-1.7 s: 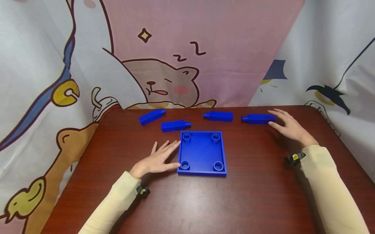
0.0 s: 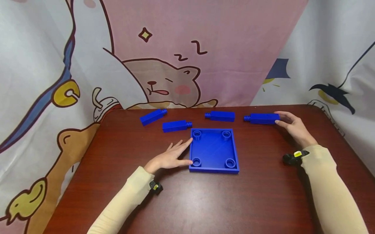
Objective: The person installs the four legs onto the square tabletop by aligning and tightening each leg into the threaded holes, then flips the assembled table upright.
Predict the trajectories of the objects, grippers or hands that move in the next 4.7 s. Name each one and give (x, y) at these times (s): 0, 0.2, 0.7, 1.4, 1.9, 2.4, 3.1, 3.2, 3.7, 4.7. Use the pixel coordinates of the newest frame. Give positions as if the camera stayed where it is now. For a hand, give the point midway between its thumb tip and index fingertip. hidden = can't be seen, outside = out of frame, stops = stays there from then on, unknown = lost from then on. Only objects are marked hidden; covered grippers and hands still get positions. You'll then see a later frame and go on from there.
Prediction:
blue threaded table leg: (262, 119) (262, 118) (263, 116) (263, 122) (259, 129) (253, 138) (240, 149) (239, 149) (235, 154) (235, 156)
right hand: (280, 116) (280, 115) (280, 111) (280, 115) (277, 120) (268, 127) (250, 138) (249, 139) (243, 147) (241, 148)

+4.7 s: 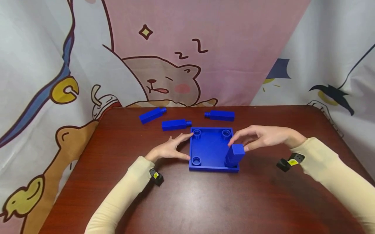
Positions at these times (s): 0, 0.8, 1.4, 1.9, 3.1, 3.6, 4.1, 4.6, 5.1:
right hand: (241, 148) (247, 141) (241, 149) (239, 151) (241, 150) (240, 152) (241, 151) (239, 151) (237, 150)

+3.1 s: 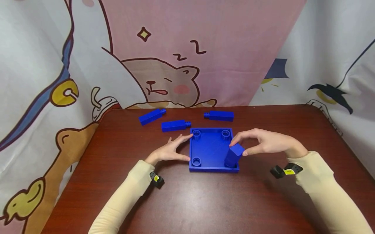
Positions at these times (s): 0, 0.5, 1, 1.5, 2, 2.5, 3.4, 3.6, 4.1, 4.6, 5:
right hand: (240, 150) (239, 152) (239, 151) (238, 151) (236, 150) (236, 146) (241, 122) (239, 119) (236, 113) (235, 115) (240, 112)

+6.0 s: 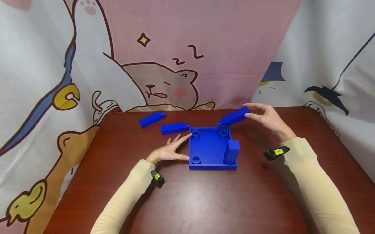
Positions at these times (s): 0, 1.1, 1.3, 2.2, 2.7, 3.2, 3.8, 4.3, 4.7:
blue threaded table leg: (234, 117) (227, 123) stops
right hand: (248, 110) (234, 113) (235, 113) (235, 115) (235, 116) stops

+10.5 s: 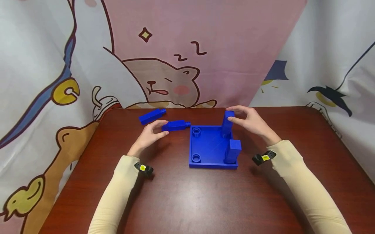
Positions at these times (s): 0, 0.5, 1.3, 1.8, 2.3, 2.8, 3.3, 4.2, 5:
blue threaded table leg: (175, 125) (175, 125) (176, 125) (174, 123) (176, 117) (185, 119) (189, 123) (196, 123) (197, 122)
left hand: (172, 128) (164, 123) (168, 125) (166, 119) (170, 110) (181, 110) (190, 115) (206, 116) (202, 114)

